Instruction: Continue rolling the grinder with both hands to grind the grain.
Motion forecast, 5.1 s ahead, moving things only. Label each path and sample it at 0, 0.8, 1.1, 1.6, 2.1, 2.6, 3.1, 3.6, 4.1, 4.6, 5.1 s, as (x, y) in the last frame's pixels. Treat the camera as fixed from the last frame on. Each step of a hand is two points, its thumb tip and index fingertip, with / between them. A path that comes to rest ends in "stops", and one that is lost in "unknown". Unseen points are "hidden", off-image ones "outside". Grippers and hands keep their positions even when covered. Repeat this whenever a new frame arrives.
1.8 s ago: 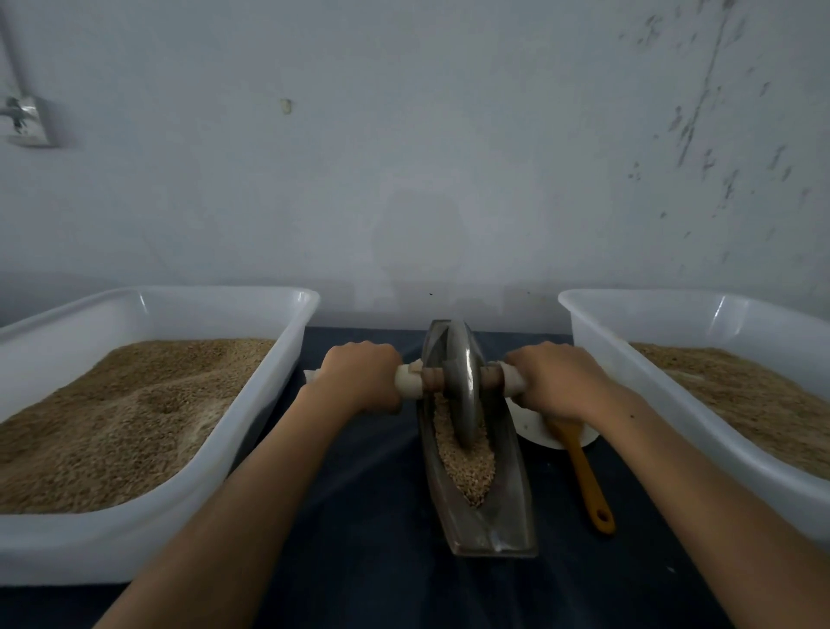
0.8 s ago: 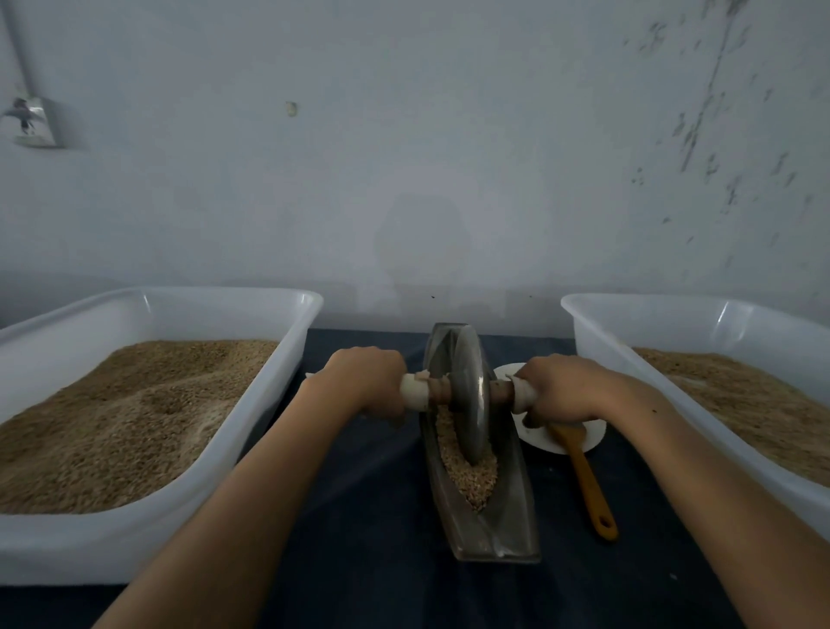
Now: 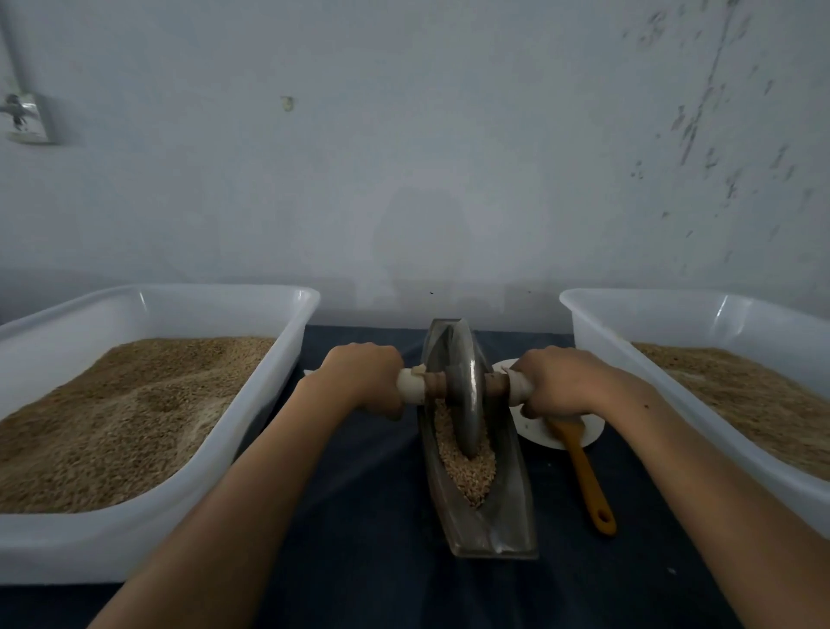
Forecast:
left hand: (400, 408)/(398, 381) (401, 403)/(396, 378) (404, 380)/(395, 370) (400, 398)/(397, 381) (398, 414)/(398, 388) (402, 387)/(396, 373) (399, 398)/(397, 381) (397, 416)/(396, 395) (398, 397)/(394, 378) (401, 392)/(398, 375) (392, 419)/(393, 404)
right hand: (521, 409)/(516, 396) (518, 410)/(520, 397) (510, 372)/(513, 374) (516, 393)/(515, 386) (522, 410)/(518, 397) (513, 381)/(515, 382) (515, 398)/(513, 390) (520, 406)/(519, 392) (509, 375)/(510, 375) (516, 381)/(509, 379) (521, 399)/(517, 391)

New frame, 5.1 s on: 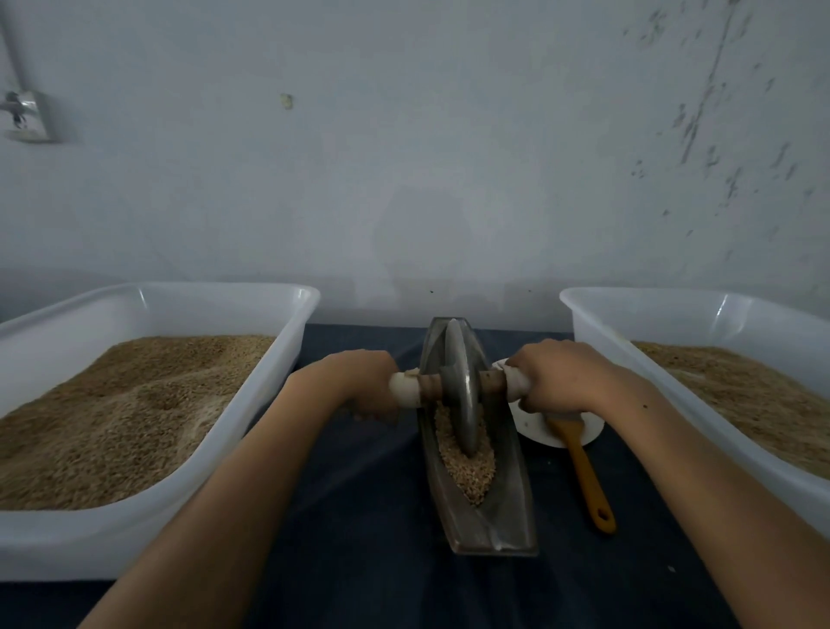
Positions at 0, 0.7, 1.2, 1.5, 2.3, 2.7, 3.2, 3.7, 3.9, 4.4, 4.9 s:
left hand: (392, 417)/(393, 402) (395, 414)/(395, 391) (400, 390)/(396, 373) (395, 416)/(394, 397) (392, 414)/(391, 396) (398, 396)/(394, 378) (400, 387)/(395, 374) (396, 414)/(395, 391) (399, 395)/(395, 376) (394, 418)/(395, 397) (397, 395)/(395, 374)
right hand: (520, 398)/(516, 390) (520, 406)/(513, 392) (511, 379)/(512, 380) (521, 414)/(520, 398) (516, 399)/(511, 388) (511, 381)/(510, 379) (508, 372)/(510, 374) (519, 407)/(520, 395) (512, 380)/(509, 379) (518, 402)/(520, 390) (507, 378)/(507, 378)

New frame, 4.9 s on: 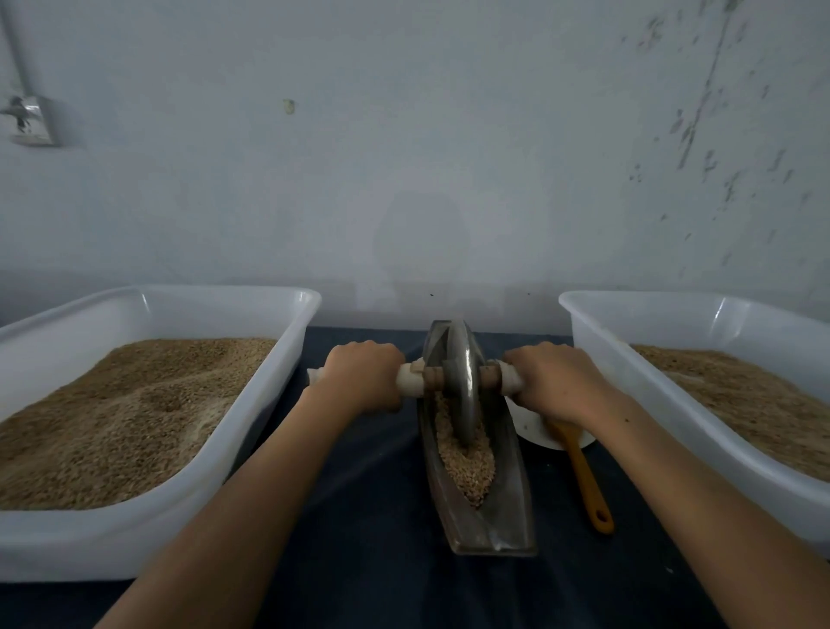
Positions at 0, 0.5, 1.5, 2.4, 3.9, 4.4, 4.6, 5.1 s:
left hand: (398, 398)/(396, 377) (398, 399)/(396, 380) (403, 389)/(395, 375) (398, 398)/(396, 382) (401, 383)/(397, 369) (400, 396)/(396, 376) (402, 368)/(399, 359) (397, 408)/(400, 389)
right hand: (507, 381)/(507, 380) (509, 379)/(508, 379) (509, 371)/(511, 375) (511, 382)/(511, 381) (508, 377)/(510, 380) (514, 404)/(514, 393) (510, 377)/(514, 381) (519, 410)/(516, 397)

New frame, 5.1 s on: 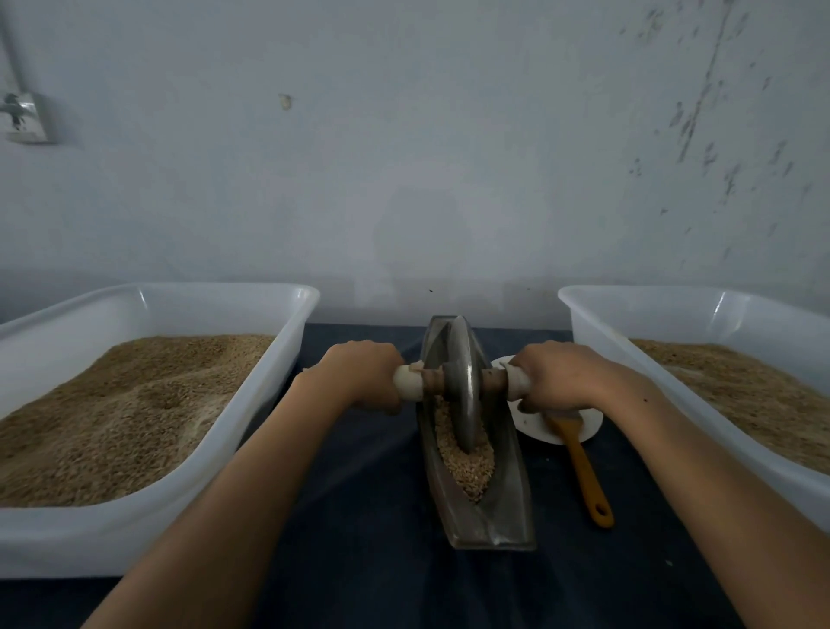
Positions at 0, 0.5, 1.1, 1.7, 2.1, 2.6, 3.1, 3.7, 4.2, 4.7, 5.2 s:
left hand: (396, 404)/(399, 384) (396, 400)/(397, 380) (399, 377)/(396, 368) (401, 385)/(396, 371) (393, 409)/(394, 392) (401, 378)/(396, 367) (397, 415)/(400, 395) (399, 386)/(397, 376) (400, 403)/(401, 384) (397, 400)/(396, 383) (398, 384)/(395, 370)
right hand: (517, 405)/(515, 392) (513, 386)/(511, 381) (507, 369)/(512, 373) (515, 393)/(517, 388) (515, 390)/(508, 382) (510, 363)/(510, 366) (512, 393)/(498, 382) (503, 370)/(502, 370) (511, 394)/(504, 388) (511, 389)/(506, 383) (508, 380)/(505, 378)

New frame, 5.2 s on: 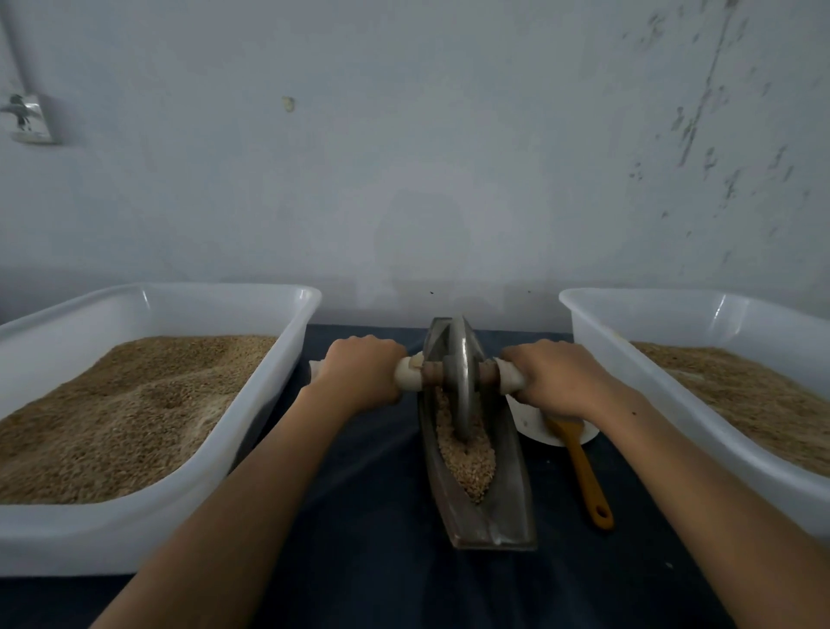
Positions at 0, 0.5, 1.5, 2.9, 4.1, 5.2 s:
left hand: (399, 385)/(396, 371) (396, 413)/(401, 392) (400, 403)/(398, 382) (399, 392)/(393, 373) (396, 413)/(393, 392) (395, 382)/(394, 372)
right hand: (509, 382)/(507, 380) (521, 412)/(513, 396) (524, 413)/(518, 398) (518, 397)/(513, 386) (529, 417)/(525, 403) (516, 366)/(507, 366)

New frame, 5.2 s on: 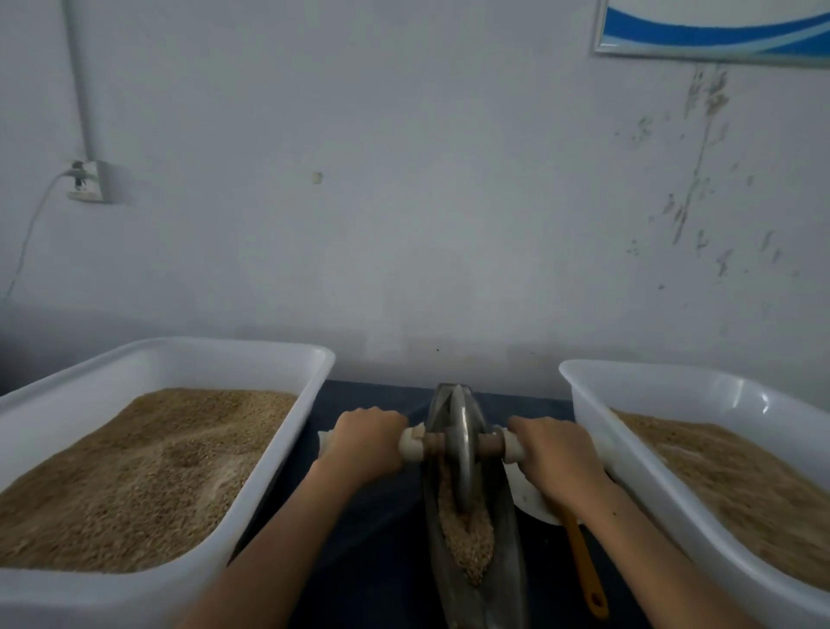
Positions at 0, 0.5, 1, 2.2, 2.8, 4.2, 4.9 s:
metal grinding wheel with handles: (462, 444) (473, 464) (461, 451) (470, 465) (469, 460) (463, 446) (469, 445)
left hand: (401, 451)/(400, 440) (405, 478)/(404, 455) (399, 468)/(397, 455) (400, 474)/(397, 456) (399, 476)/(396, 457) (401, 458)/(398, 444) (405, 441)/(402, 431)
right hand: (517, 442)/(509, 441) (532, 500)/(524, 485) (521, 461)/(511, 454) (528, 502)/(517, 484) (528, 496)/(520, 476) (510, 452)/(511, 450) (510, 454)/(512, 455)

